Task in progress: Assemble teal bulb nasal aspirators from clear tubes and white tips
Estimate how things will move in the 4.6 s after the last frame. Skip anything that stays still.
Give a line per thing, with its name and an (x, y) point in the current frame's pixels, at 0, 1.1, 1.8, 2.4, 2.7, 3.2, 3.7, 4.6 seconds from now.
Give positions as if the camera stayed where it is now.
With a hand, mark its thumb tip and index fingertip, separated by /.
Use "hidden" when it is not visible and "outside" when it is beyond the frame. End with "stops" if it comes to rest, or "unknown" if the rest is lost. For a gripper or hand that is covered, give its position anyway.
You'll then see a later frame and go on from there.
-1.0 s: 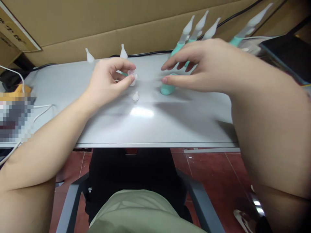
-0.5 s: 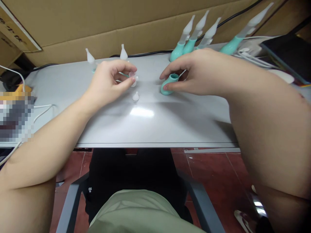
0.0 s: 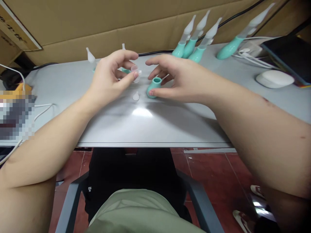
teal bulb: (154, 88) (141, 71) (134, 79) (131, 80) (130, 80) (127, 82) (127, 84) (124, 75)
clear tube: (136, 72) (166, 56) (154, 65) (152, 70) (152, 70) (150, 73) (148, 77) (137, 67)
left hand: (143, 72)/(139, 59) (141, 73)/(144, 67) (155, 73)/(145, 83) (154, 78)/(141, 82) (147, 76)/(136, 80) (156, 80)/(142, 84) (146, 86)/(141, 87) (141, 73)/(134, 77)
right hand: (149, 93)/(141, 68) (154, 51)/(165, 46) (144, 68)/(160, 59) (144, 72)/(150, 71) (146, 75)/(146, 67) (146, 76)/(146, 76) (143, 78)/(141, 80) (135, 99)/(131, 97)

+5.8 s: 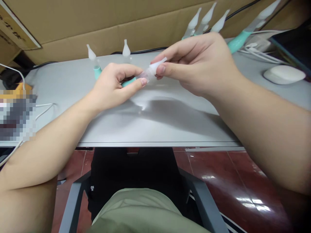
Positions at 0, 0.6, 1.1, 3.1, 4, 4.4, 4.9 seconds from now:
teal bulb: (128, 82) (128, 83) (128, 84) (163, 65) stops
clear tube: (144, 76) (144, 76) (142, 77) (164, 56) stops
white tip: (155, 67) (154, 68) (153, 72) (167, 43) stops
teal bulb: (97, 73) (97, 73) (97, 73) (97, 73) (100, 76) (102, 69) (128, 90)
clear tube: (95, 63) (95, 63) (95, 63) (95, 63) (95, 63) (94, 55) (124, 76)
white tip: (91, 53) (91, 53) (91, 53) (91, 53) (91, 53) (85, 42) (118, 64)
left hand: (158, 82)/(141, 84) (153, 82)/(140, 86) (144, 81)/(136, 88) (139, 71)/(131, 58) (104, 65)/(95, 58) (100, 45)/(89, 42) (136, 80)/(126, 66)
right hand: (147, 75)/(151, 69) (150, 72)/(150, 68) (145, 74)/(146, 74) (158, 88)/(172, 77) (156, 94)/(170, 90) (158, 93)/(173, 90) (145, 100)/(152, 92)

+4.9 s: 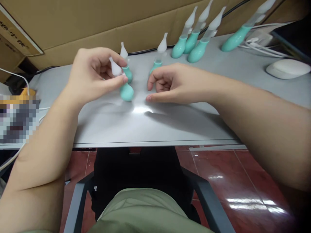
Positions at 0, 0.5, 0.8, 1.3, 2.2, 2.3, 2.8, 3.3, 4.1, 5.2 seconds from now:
teal bulb: (126, 92) (143, 92) (145, 90) (146, 94) (147, 99) (146, 99) (142, 106) (131, 115) stops
clear tube: (121, 78) (136, 82) (137, 80) (137, 83) (137, 87) (138, 88) (128, 80) (131, 84) (136, 89) (130, 95)
white tip: (115, 67) (128, 75) (128, 73) (128, 76) (129, 79) (129, 80) (119, 69) (128, 75) (140, 81) (136, 90)
left hand: (134, 82)/(124, 68) (151, 89)/(135, 79) (151, 85)/(134, 77) (148, 91)/(132, 81) (146, 94)/(134, 86) (148, 95)/(135, 87) (132, 83)/(127, 71) (135, 93)/(136, 75) (143, 97)/(140, 90) (136, 105)/(131, 98)
right hand: (145, 100)/(150, 92) (132, 101)/(141, 95) (131, 98)/(145, 95) (136, 102)/(140, 100) (138, 108)/(143, 107) (138, 108)/(143, 108) (138, 121)/(137, 109) (134, 122)/(130, 112) (134, 86)/(139, 85) (134, 93)/(134, 89)

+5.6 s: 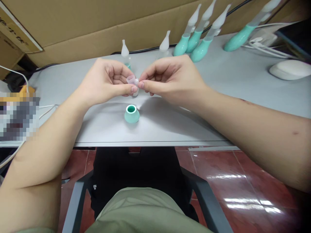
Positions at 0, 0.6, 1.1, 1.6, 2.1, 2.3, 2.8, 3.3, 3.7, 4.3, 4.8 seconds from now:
clear tube: (132, 82) (133, 83) (134, 85) (133, 83) (132, 84) (129, 86) (128, 99) stops
white tip: (136, 93) (136, 93) (136, 93) (136, 93) (136, 93) (136, 93) (136, 93) (136, 93) (134, 75) (140, 75) (139, 76)
small clear valve cap: (137, 82) (138, 82) (140, 85) (139, 82) (140, 83) (147, 81) (144, 109) stops
left hand: (149, 93)/(134, 85) (149, 95)/(134, 85) (149, 98)/(137, 87) (148, 94)/(134, 85) (146, 99)/(133, 87) (138, 97)/(130, 89) (126, 108)/(130, 100) (127, 90)/(139, 92) (133, 77)/(129, 77) (147, 81)/(140, 79) (143, 78)/(137, 82)
right hand: (131, 87)/(139, 87) (125, 87)/(144, 86) (130, 90)/(144, 88) (129, 89)/(141, 84) (131, 88)/(144, 86) (138, 84)/(150, 80) (152, 103)/(146, 103) (155, 97)/(147, 99) (142, 92)/(144, 87) (124, 84)/(145, 74) (126, 85)/(146, 76)

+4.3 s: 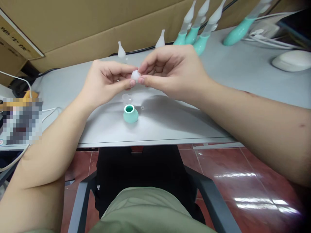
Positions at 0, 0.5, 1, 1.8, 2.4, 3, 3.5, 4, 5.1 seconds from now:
white tip: (136, 76) (135, 76) (134, 74) (134, 76) (134, 77) (130, 78) (130, 93) stops
teal bulb: (123, 68) (123, 68) (123, 68) (123, 68) (123, 68) (123, 68) (123, 68) (123, 68) (135, 66)
clear tube: (123, 60) (123, 60) (123, 60) (123, 60) (123, 60) (123, 60) (123, 60) (123, 60) (148, 58)
white tip: (121, 51) (121, 51) (121, 51) (121, 51) (121, 51) (121, 51) (121, 51) (121, 51) (161, 45)
left hand: (143, 80)/(137, 79) (140, 78)/(135, 82) (146, 76)/(135, 80) (145, 78)/(136, 79) (143, 80)/(134, 78) (132, 81)/(135, 83) (125, 97)/(128, 95) (126, 77)/(124, 77) (150, 71)/(139, 69)
right hand: (120, 85)/(141, 74) (122, 86)/(142, 76) (118, 76)/(137, 74) (118, 83)/(140, 73) (124, 78)/(141, 75) (134, 84)/(137, 81) (141, 94)/(136, 101) (146, 95)/(142, 95) (133, 74)/(149, 65)

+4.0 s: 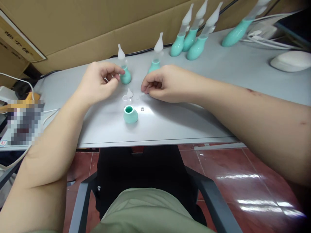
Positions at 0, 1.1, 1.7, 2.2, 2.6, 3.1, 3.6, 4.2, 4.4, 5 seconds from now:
teal bulb: (126, 76) (134, 68) (136, 75) (136, 76) (135, 77) (134, 71) (154, 79) (158, 83) stops
clear tube: (123, 63) (146, 60) (150, 65) (151, 65) (151, 67) (170, 56) (182, 61) (173, 63) (162, 77) (163, 82)
white tip: (121, 54) (160, 47) (165, 52) (167, 52) (168, 50) (177, 34) (170, 59) (159, 64) (149, 75) (151, 85)
left hand: (125, 78)/(123, 78) (149, 73)/(138, 71) (150, 76)/(140, 88) (155, 81)/(148, 90) (151, 84)/(146, 86) (147, 78)/(139, 64) (137, 72)/(134, 55) (145, 87)/(146, 62) (149, 88)/(146, 73) (159, 87)/(149, 86)
right hand: (145, 96)/(142, 96) (131, 76)/(147, 67) (136, 79)/(151, 73) (140, 73)/(146, 70) (141, 69)/(145, 67) (159, 64)/(161, 54) (156, 76)/(158, 75) (161, 74)/(161, 58) (150, 90)/(153, 73) (153, 93)/(149, 90)

